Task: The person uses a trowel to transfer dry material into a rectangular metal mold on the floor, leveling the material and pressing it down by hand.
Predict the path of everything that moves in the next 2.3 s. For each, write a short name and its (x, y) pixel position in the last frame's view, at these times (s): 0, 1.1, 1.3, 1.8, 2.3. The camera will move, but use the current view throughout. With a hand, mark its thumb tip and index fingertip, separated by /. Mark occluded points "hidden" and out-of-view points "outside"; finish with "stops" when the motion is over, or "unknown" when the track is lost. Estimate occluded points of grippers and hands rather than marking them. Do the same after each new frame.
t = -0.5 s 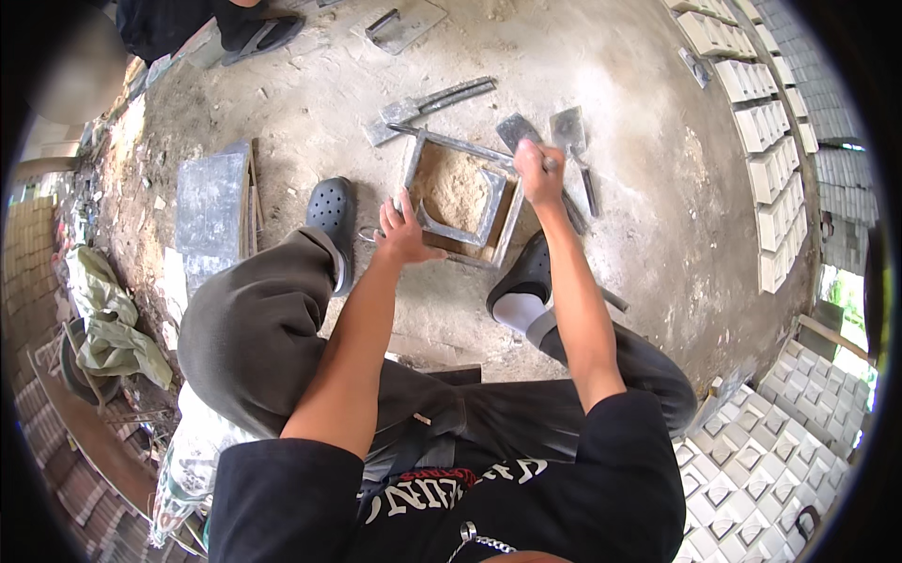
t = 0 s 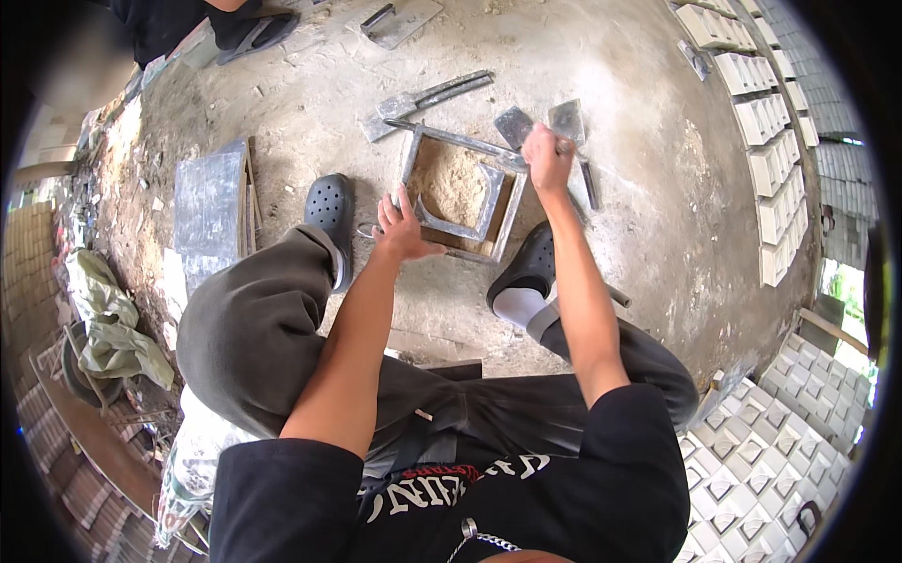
small metal hammer: (560, 149) (541, 178) (535, 172) stops
right hand: (539, 130)/(539, 161) (572, 148)/(544, 176) (563, 142)/(538, 169) (561, 139)/(539, 164) (557, 135)/(544, 166)

